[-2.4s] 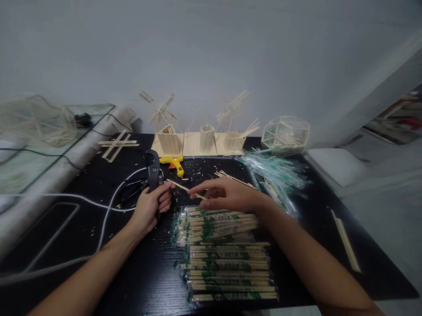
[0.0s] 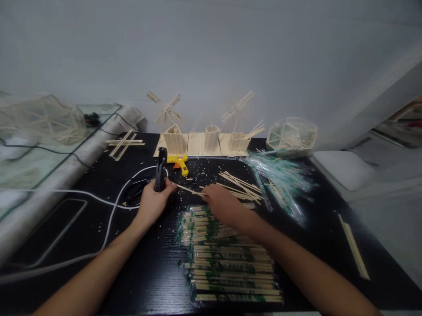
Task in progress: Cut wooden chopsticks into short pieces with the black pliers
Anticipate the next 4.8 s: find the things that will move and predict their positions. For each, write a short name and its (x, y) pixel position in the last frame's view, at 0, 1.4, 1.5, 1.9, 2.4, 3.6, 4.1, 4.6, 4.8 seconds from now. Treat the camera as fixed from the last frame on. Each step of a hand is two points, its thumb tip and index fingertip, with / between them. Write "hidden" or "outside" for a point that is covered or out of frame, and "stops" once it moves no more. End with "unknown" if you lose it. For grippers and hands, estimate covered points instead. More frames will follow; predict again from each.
black pliers: (161, 172) (211, 158) (211, 158) (211, 156) (212, 157) (186, 172) (188, 176) (185, 177) (182, 175)
long wooden chopstick: (190, 190) (209, 185) (210, 184) (208, 183) (208, 183) (207, 186) stops
short chopstick piece: (199, 194) (208, 191) stops
left hand: (178, 184)/(169, 187) (208, 172)/(210, 170) (209, 172)/(209, 169) (210, 171)/(207, 170) (210, 174)/(208, 169) (175, 183)/(173, 171) (175, 186)/(175, 175) (162, 187)/(170, 181) (171, 183)/(171, 176)
right hand: (205, 196)/(204, 202) (205, 183)/(207, 187) (204, 185)/(209, 191) (204, 187)/(210, 191) (204, 187)/(206, 188) (203, 190)/(202, 192) (203, 190)/(203, 192) (202, 190)/(200, 192) (204, 189)/(203, 189)

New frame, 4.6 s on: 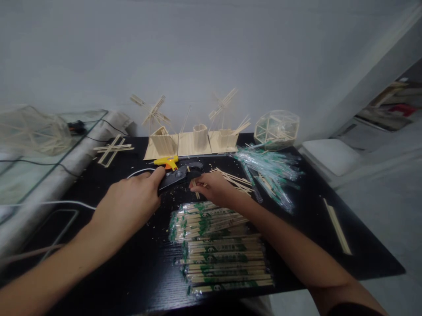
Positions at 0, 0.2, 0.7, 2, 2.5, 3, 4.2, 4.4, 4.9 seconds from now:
black pliers: (173, 177) (171, 175) (173, 190) (172, 190) (169, 188) (158, 185) (165, 180) (171, 189) (174, 190)
long wooden chopstick: (195, 185) (197, 185) (208, 201) hidden hidden hidden hidden hidden hidden
short chopstick piece: (196, 190) (199, 189) (201, 187) (186, 186) (187, 184) (185, 187) (190, 180) (190, 180) (195, 181)
left hand: (151, 189)/(160, 182) (160, 185)/(160, 177) (180, 192)/(176, 197) (176, 194)/(169, 210) (170, 186)/(168, 208) (149, 175)/(169, 194) (164, 188)/(171, 191) (173, 195)/(171, 190) (176, 197)/(172, 192)
right hand: (192, 189)/(191, 190) (194, 187)/(193, 187) (206, 194)/(204, 195) (186, 187)/(183, 196) (188, 184)/(185, 193) (184, 188)/(184, 196) (189, 180)/(191, 182) (190, 179)/(192, 185) (189, 183)/(194, 190)

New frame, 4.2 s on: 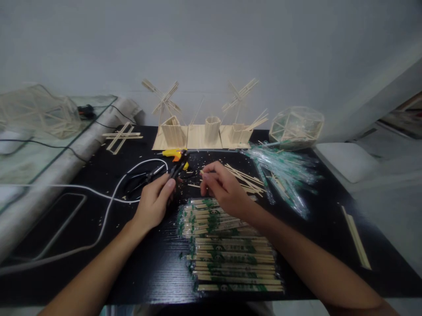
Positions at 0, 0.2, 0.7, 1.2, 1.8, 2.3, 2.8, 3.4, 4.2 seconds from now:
black pliers: (175, 172) (180, 182) (183, 184) (184, 184) (185, 183) (185, 183) (178, 187) (176, 184) (183, 176)
long wooden chopstick: hidden hidden hidden hidden hidden hidden (208, 188) (208, 188) (236, 186)
short chopstick piece: (202, 175) (202, 174) (207, 176) (208, 176) (208, 176) (208, 175) (201, 178) (206, 173) (242, 146)
left hand: (175, 180)/(180, 184) (183, 188)/(181, 183) (185, 191)/(181, 186) (186, 192)/(182, 189) (186, 192)/(182, 188) (186, 192)/(183, 186) (172, 182)/(185, 196) (171, 187)/(191, 185) (178, 177)/(190, 179)
right hand: (203, 175)/(203, 177) (203, 173)/(205, 180) (201, 177)/(205, 186) (202, 178)/(207, 187) (202, 178)/(204, 186) (202, 178)/(205, 186) (200, 177)/(202, 183) (205, 174)/(197, 170) (231, 148)/(235, 144)

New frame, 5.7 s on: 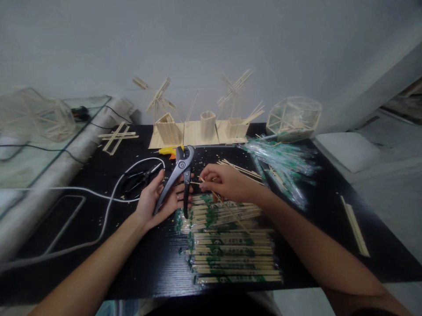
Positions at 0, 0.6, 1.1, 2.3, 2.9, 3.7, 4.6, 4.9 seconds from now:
black pliers: (178, 176) (181, 184) (184, 185) (180, 194) stops
long wooden chopstick: (226, 206) (229, 207) (216, 211) (211, 213) (220, 229) (239, 213) (244, 208) (245, 208)
left hand: (167, 171)/(190, 177) (172, 176)/(193, 191) (175, 178)/(195, 194) (181, 183)/(192, 208) (182, 185)/(185, 216) stops
right hand: (200, 187)/(203, 182) (198, 176)/(202, 176) (197, 174)/(205, 177) (200, 166)/(206, 179) (190, 186)/(199, 190) (200, 171)/(203, 190) stops

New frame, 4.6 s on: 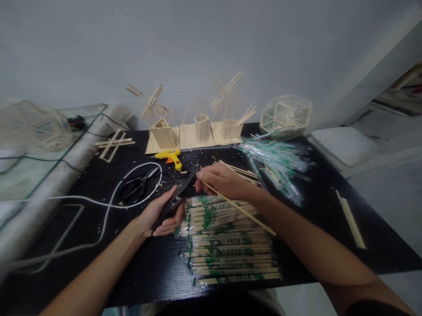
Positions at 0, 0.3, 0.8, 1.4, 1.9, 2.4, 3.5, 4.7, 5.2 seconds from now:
long wooden chopstick: (238, 207) (239, 207) (238, 211) (235, 209) (233, 211) (234, 210) (233, 210) (227, 210) (215, 197)
right hand: (196, 175)/(200, 192) (196, 174)/(199, 192) (191, 171)/(197, 194) (199, 174)/(200, 191) (200, 174)/(202, 189) (196, 170)/(199, 190) (197, 168)/(200, 188) (197, 175)/(207, 183) (201, 171)/(200, 171)

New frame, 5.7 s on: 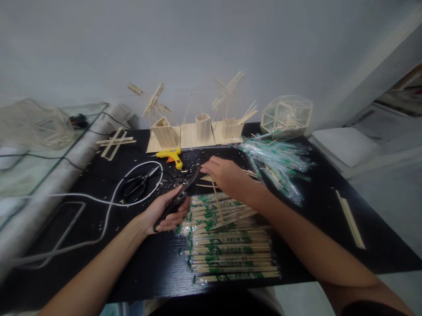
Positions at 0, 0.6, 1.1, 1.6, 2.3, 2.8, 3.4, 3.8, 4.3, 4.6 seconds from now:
long wooden chopstick: (217, 199) (217, 200) (217, 199) (208, 201) (200, 198) stops
left hand: (183, 186)/(181, 208) (182, 187)/(181, 209) (183, 187)/(183, 212) (182, 187)/(177, 214) stops
right hand: (207, 170)/(202, 175) (204, 171)/(203, 175) (204, 167)/(198, 173) (196, 174)/(194, 170) (201, 171)/(193, 165) (203, 173)/(195, 167) stops

